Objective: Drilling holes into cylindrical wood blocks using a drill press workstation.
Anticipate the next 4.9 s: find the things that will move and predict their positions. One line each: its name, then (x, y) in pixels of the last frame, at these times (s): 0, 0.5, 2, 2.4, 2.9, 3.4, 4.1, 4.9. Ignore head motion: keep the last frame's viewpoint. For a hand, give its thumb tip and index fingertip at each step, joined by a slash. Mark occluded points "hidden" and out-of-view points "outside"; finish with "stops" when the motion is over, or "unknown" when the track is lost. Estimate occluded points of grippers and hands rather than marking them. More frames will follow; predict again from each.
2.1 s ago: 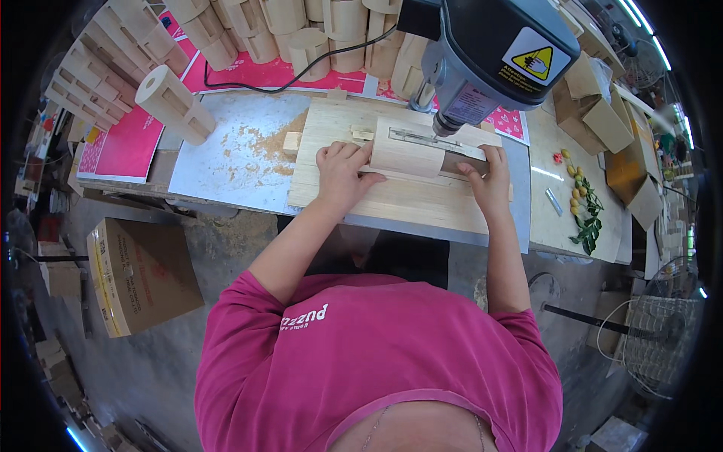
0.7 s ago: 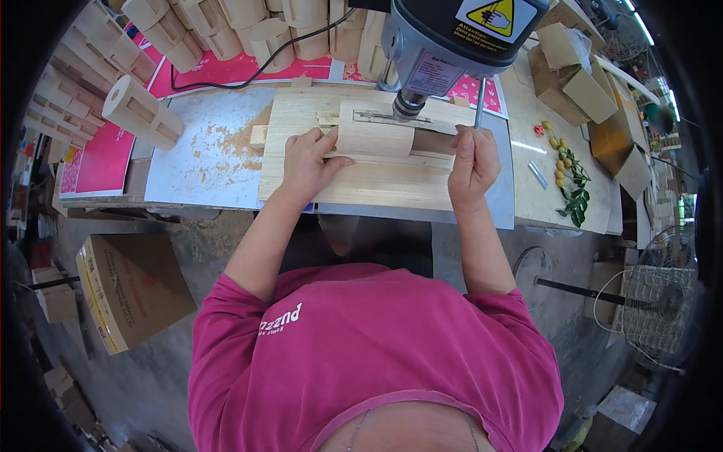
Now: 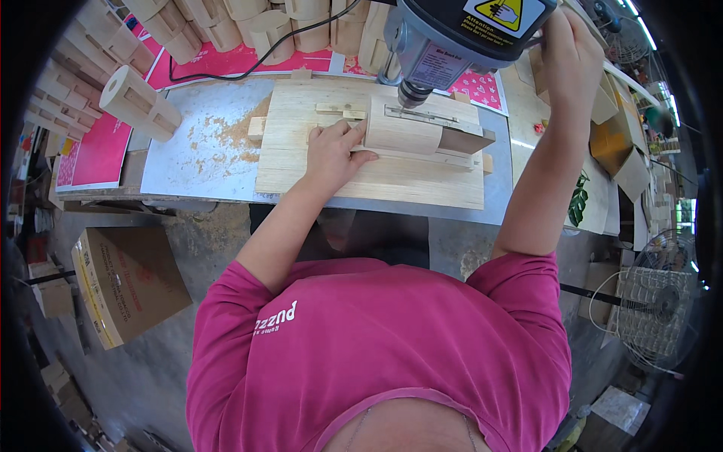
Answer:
slotted cylindrical wood block: (404, 125) hidden (309, 187) (269, 190) (320, 188) (382, 160) (383, 124) (379, 124)
wooden drilling jig with metal guide: (454, 141) hidden (413, 220) (399, 233) (408, 202) (434, 176) (434, 137) (430, 136)
drill press feed lever: (533, 42) (485, 101) hidden hidden hidden hidden hidden hidden
right hand: (552, 13)/(537, 22) (479, 134)/(466, 124) (451, 201)/(450, 194) (431, 227)/(433, 206) (454, 202)/(454, 182) (447, 179)/(465, 149) (440, 141)/(463, 121) (552, 18)/(548, 19)

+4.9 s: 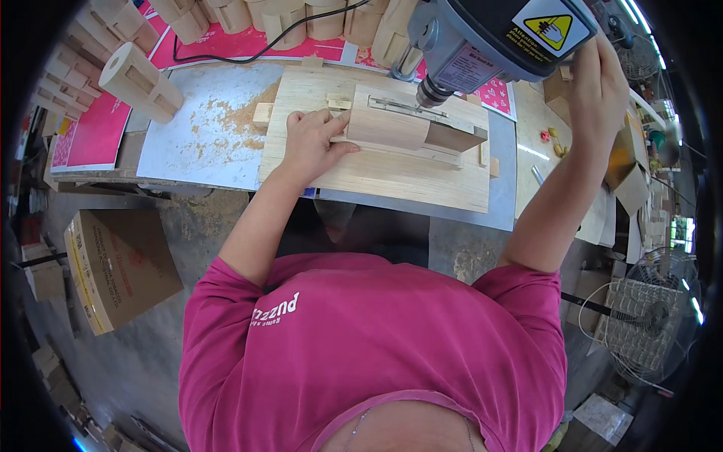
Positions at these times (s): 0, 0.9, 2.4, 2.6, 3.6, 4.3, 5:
slotted cylindrical wood block: (390, 119) (391, 121) (418, 121) (424, 122) (223, 145) (103, 47) (100, 55)
wooden drilling jig with metal guide: (441, 136) (444, 140) (468, 140) (474, 142) (394, 210) stops
left hand: (354, 151)/(354, 115) (356, 153)/(352, 119) (388, 150)/(384, 117) (392, 151)/(387, 123) (182, 121)/(195, 127) (107, 29)/(94, 33) (121, 7)/(98, 12)
right hand: (580, 35)/(574, 34) (567, 86)/(557, 83) (566, 71)/(555, 61) (557, 20)/(552, 13) (436, 195)/(435, 189) (431, 195)/(430, 188) (429, 201)/(429, 192)

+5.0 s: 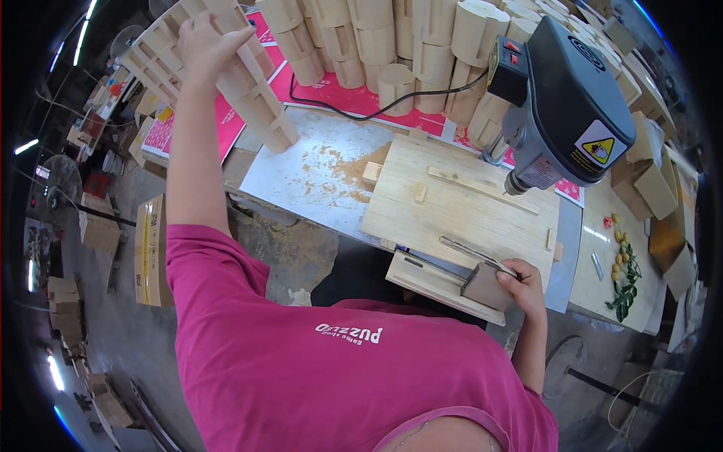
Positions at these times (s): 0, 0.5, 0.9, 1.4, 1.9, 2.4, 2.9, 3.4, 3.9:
slotted cylindrical wood block: (395, 89) (396, 89) (390, 92) (274, 76) (415, 218) (429, 231) (452, 238) (487, 211) (473, 197)
wooden drilling jig with metal guide: (465, 280) (466, 286) (467, 286) (466, 294) (493, 253) (493, 254) (498, 256) (526, 232) (515, 220)
left hand: (258, 33)/(233, 27) (400, 99)/(376, 84) (390, 102)/(372, 80) (289, 97)/(238, 85) (425, 206)/(429, 178) (449, 220)/(451, 206) (430, 265)/(420, 228) (457, 237)/(456, 201) (442, 222)/(444, 191)
right hand: (498, 277)/(500, 269) (494, 282)/(496, 272) (493, 281)/(494, 272) (501, 299)/(503, 283) (522, 262)/(526, 246) (520, 260)/(523, 244) (518, 267)/(540, 248) (530, 235)/(550, 241) (526, 233)/(541, 236)

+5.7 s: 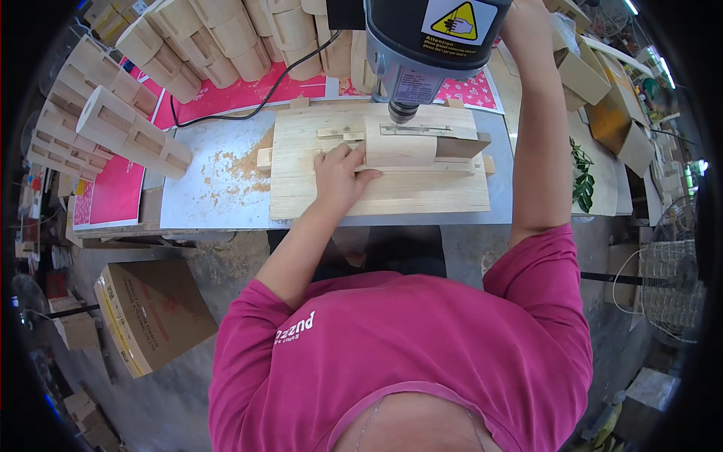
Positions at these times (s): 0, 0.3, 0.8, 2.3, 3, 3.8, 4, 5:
slotted cylindrical wood block: (401, 141) (394, 141) (401, 141) (260, 205) (378, 182) (379, 143) stops
wooden drilling jig with metal guide: (450, 149) (444, 147) (443, 146) (404, 242) (429, 191) (430, 149) (427, 149) (424, 148)
drill press feed lever: hidden (490, 70) (468, 102) hidden hidden hidden hidden (469, 105)
left hand: (373, 176)/(365, 146) (375, 176)/(367, 145) (377, 174)/(367, 145) (219, 192)/(225, 192) (353, 188)/(349, 187) (358, 178)/(346, 147) (352, 179)/(342, 149) (350, 177)/(342, 155)
right hand: outside (515, 50)/(509, 57) (459, 136)/(453, 129) (425, 227)/(428, 216) (446, 190)/(448, 172) (446, 162)/(458, 151) (474, 146)/(484, 128) (461, 138)/(453, 133)

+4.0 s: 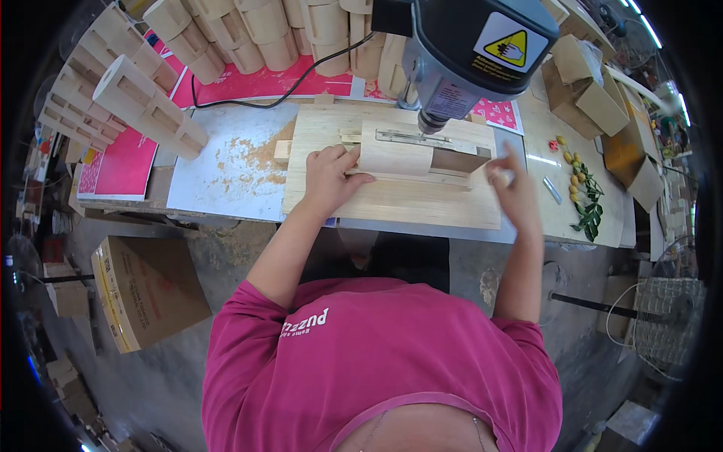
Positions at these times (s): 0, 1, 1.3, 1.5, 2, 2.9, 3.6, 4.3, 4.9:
slotted cylindrical wood block: (396, 149) (394, 150) (393, 151) (422, 151) (422, 150) (418, 151) (273, 201) (353, 202) (413, 184)
wooden drilling jig with metal guide: (446, 162) (444, 160) (443, 161) (469, 164) (469, 164) (466, 163) (412, 247) (440, 219) (461, 201)
drill press feed lever: hidden (496, 124) (520, 113) (517, 116) (508, 124) hidden hidden hidden hidden
left hand: (368, 182)/(362, 151) (366, 180)/(361, 157) (369, 183)/(364, 153) (389, 182)/(383, 151) (392, 182)/(386, 159) (397, 180)/(390, 156) (236, 181)/(246, 191) (326, 178)/(321, 198) (387, 221)/(377, 176)
right hand: (494, 164)/(505, 147) (484, 156)/(477, 150) (538, 121)/(527, 128) (545, 13)/(542, 31) (503, 152)/(498, 154) (531, 53)/(520, 53) (439, 233)/(442, 227) (481, 221)/(483, 206) (471, 199)/(494, 177)

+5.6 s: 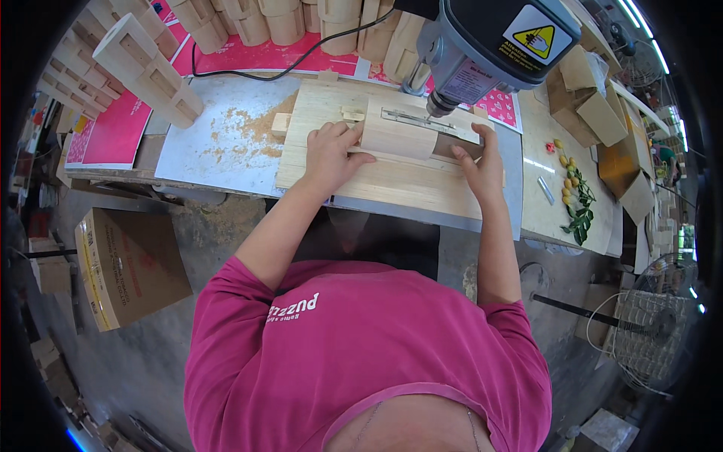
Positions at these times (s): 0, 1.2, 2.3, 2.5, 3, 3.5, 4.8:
slotted cylindrical wood block: (400, 130) (398, 131) (425, 136) (424, 136) (424, 136) (359, 166) (94, 19)
wooden drilling jig with metal guide: (447, 146) (448, 147) (467, 152) (467, 152) (470, 154) (425, 193) (397, 213)
left hand: (369, 160)/(364, 127) (368, 159)/(365, 124) (390, 163)/(389, 130) (390, 162)/(389, 130) (393, 162)/(389, 130) (329, 181)/(323, 163) unknown
right hand: (452, 147)/(476, 127) (490, 139)/(484, 130) (490, 142)/(485, 135) (496, 142)/(488, 134) (556, 22)/(546, 20) (471, 194)/(472, 178) (431, 191)/(430, 191)

